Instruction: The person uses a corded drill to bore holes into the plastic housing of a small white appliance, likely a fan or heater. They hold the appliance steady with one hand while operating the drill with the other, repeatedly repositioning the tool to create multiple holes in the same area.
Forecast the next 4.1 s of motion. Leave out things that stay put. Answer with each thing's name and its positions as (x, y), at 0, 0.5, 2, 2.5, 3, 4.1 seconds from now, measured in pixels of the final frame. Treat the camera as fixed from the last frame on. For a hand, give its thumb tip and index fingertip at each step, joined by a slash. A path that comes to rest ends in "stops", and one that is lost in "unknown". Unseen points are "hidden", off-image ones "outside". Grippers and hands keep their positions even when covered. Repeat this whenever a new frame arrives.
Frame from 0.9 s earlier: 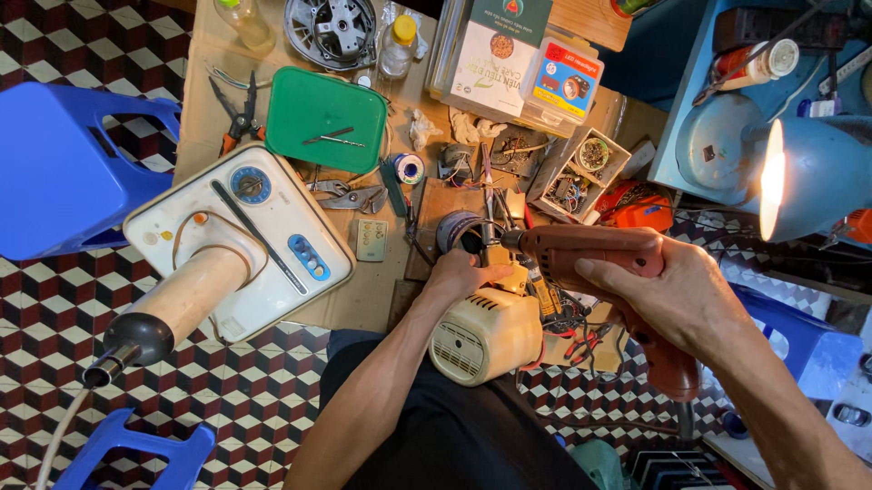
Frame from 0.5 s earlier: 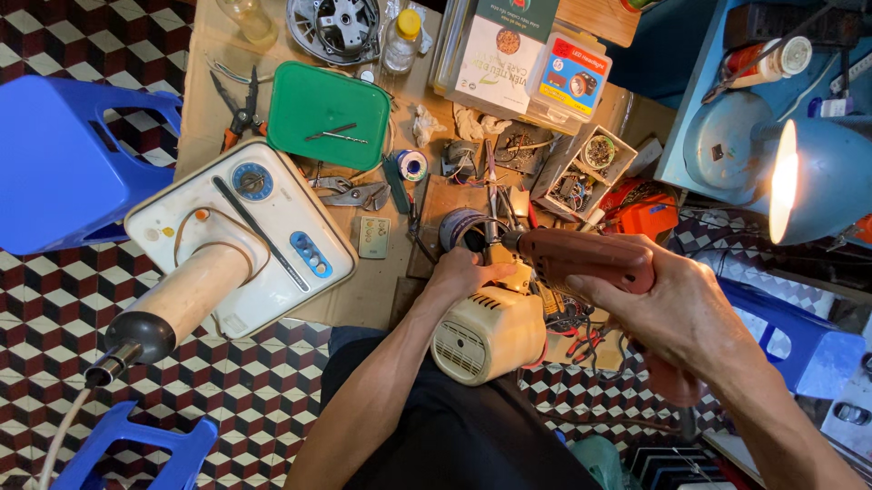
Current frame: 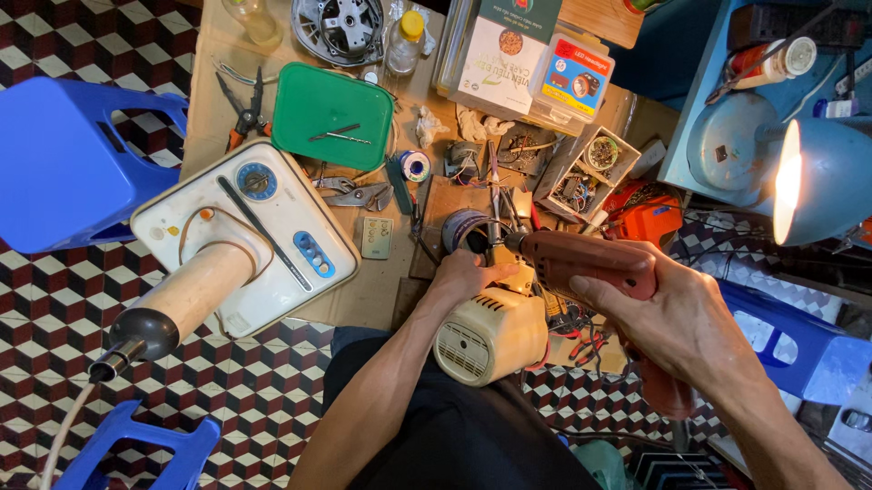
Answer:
right hand: (581, 282)/(602, 263) (594, 295)/(632, 247) (596, 292)/(616, 261) (596, 280)/(616, 263) (595, 282)/(617, 261) (582, 280)/(617, 272)

